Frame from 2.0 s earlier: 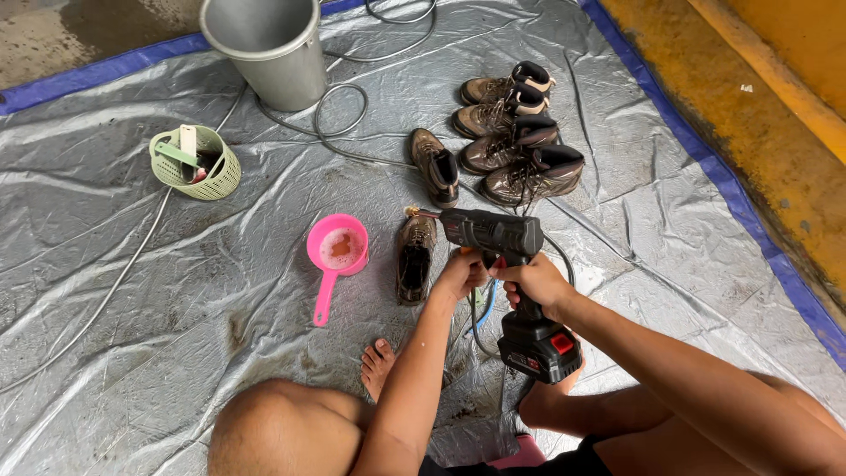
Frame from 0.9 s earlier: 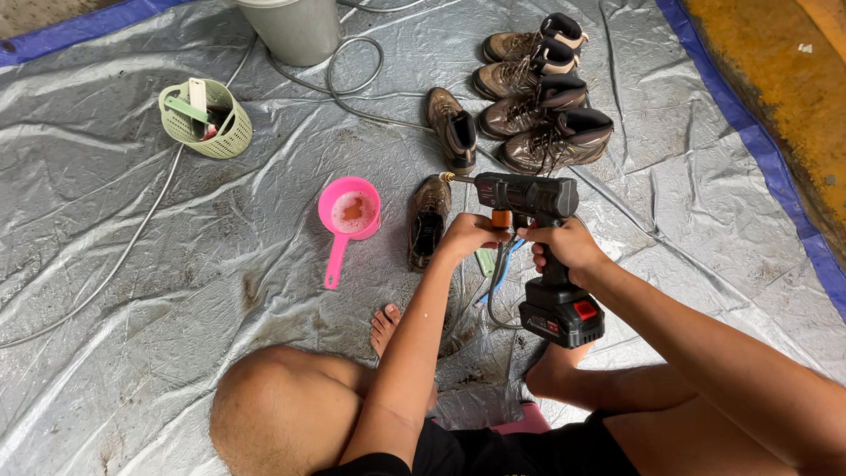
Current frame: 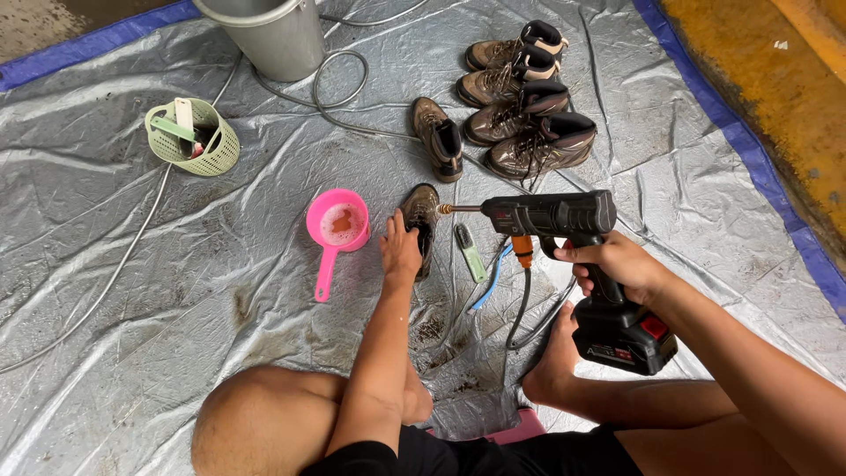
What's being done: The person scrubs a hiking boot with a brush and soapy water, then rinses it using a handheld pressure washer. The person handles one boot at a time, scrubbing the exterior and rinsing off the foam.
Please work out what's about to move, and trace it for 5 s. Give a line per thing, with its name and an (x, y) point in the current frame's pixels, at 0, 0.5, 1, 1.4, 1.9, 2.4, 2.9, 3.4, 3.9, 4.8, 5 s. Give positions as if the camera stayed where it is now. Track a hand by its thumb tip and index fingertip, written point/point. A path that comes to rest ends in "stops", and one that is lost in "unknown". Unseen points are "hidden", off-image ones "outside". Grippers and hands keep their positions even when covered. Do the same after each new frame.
black cordless pressure washer gun: (571, 231) (579, 234) (577, 238) (589, 232) (589, 234) (592, 223) (572, 231) (551, 239) (554, 240) (544, 253) (557, 242)
brown hiking boot: (419, 222) (418, 222) (401, 218) (426, 212) (436, 213) (436, 215) (411, 215) stops
left hand: (413, 246)/(417, 235) (404, 220)/(410, 214) (386, 217)/(393, 206) (396, 212)/(403, 206) (426, 215)/(418, 200) (426, 226)/(422, 211) (395, 213)/(396, 193) (391, 209)/(388, 191) stops
right hand: (556, 256)/(565, 259) (571, 264)/(582, 267) (577, 276)/(590, 266) (587, 269)/(599, 259) (590, 270)/(599, 264) (587, 260)/(586, 248) (565, 269)/(573, 267) (543, 277)/(547, 274) (547, 279)/(550, 277) (536, 291)/(540, 290) (544, 274)/(548, 274)

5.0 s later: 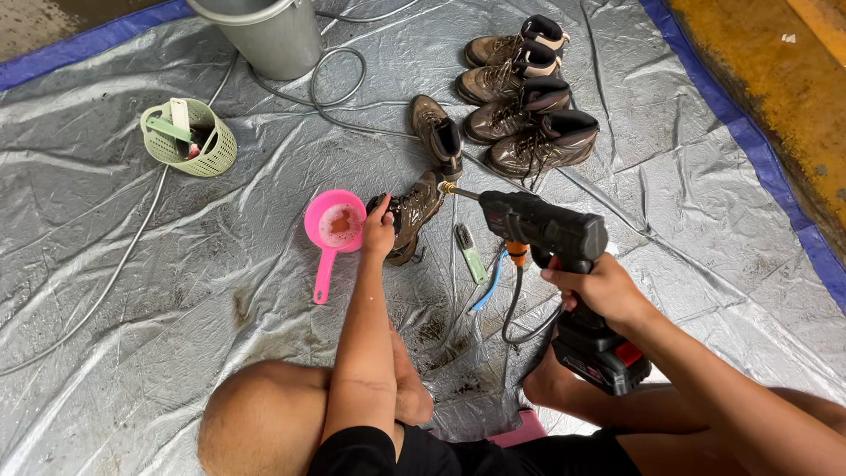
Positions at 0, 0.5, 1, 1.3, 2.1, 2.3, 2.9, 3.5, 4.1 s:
black cordless pressure washer gun: (558, 243) (572, 238) (572, 254) (570, 253) (548, 267) (543, 262) (539, 264) (545, 260) (593, 224)
left hand: (388, 213)/(389, 194) (390, 214)/(390, 193) (394, 224)/(390, 195) (393, 224)/(389, 194) (382, 236)/(392, 198) (384, 238)/(391, 198) (384, 240)/(397, 197) (387, 241)/(399, 197) (445, 243)/(421, 241)
right hand: (545, 275)/(549, 276) (555, 270)/(560, 272) (556, 288)/(561, 287) (553, 287)/(559, 287) (542, 305)/(548, 305) (538, 302)/(545, 300) (536, 305)/(539, 302) (540, 294)/(546, 295) (586, 260)/(601, 264)

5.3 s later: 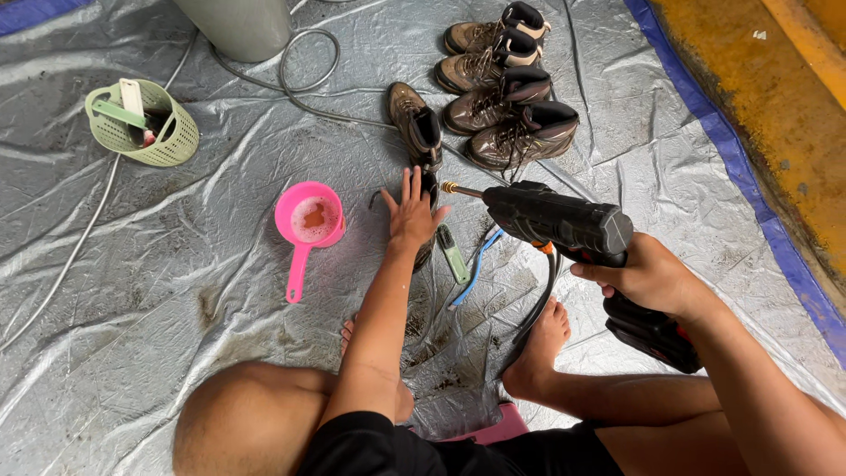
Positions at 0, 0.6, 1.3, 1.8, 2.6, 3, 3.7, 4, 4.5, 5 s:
black cordless pressure washer gun: (579, 231) (569, 238) (543, 242) (552, 230) (579, 229) (570, 230) (562, 232) (545, 245) (535, 251) (526, 250)
brown hiking boot: (423, 216) (413, 219) (398, 224) (398, 225) (387, 178) stops
left hand: (449, 204)/(426, 199) (407, 195)/(396, 203) (380, 208)/(381, 216) (379, 212)/(379, 217) (372, 197)/(331, 151) (369, 201)/(364, 154) (369, 175)/(362, 158) (372, 175)/(363, 155) (364, 177)/(354, 155) (363, 176)/(352, 154)
right hand: (575, 273)/(590, 274) (570, 279)/(592, 284) (543, 286)/(549, 285) (548, 274)/(553, 274) (573, 276)/(593, 282) (566, 278)/(587, 285) (556, 279)/(576, 283) (548, 288)/(556, 282) (537, 295)/(546, 294) (526, 293)/(533, 291)

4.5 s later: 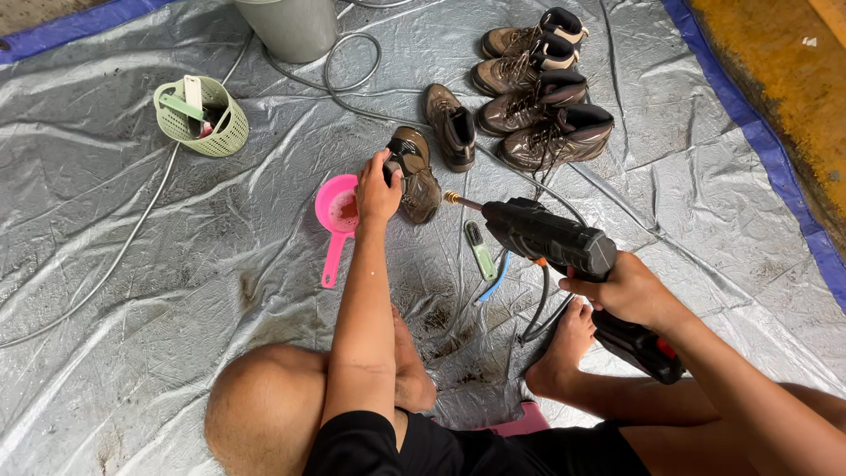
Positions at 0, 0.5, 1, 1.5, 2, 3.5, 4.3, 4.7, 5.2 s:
black cordless pressure washer gun: (563, 246) (554, 246) (573, 236) (586, 243) (600, 224) (576, 241) (544, 266) stops
left hand: (398, 173)/(389, 151) (397, 172)/(388, 151) (393, 174)/(387, 150) (389, 174)/(402, 142) (423, 165)/(400, 155) (402, 161)/(411, 147) (400, 166)/(405, 148) (406, 173)/(411, 154) (404, 174)/(410, 155)
right hand: (564, 289)/(573, 289) (552, 287)/(560, 286) (571, 277)/(575, 278) (586, 281)/(592, 278) (588, 267)/(605, 271) (570, 286)/(597, 298) (549, 306)/(561, 303) (549, 304)/(562, 308) (549, 307)/(566, 311)

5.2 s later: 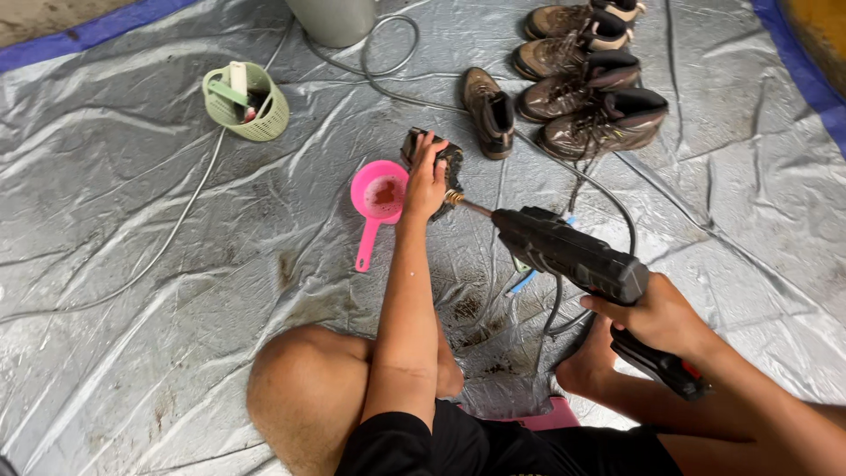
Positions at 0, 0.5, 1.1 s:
black cordless pressure washer gun: (584, 262) (588, 265) (584, 208)
right hand: (586, 304)/(605, 310) (592, 307)/(597, 301) (585, 241)/(615, 235)

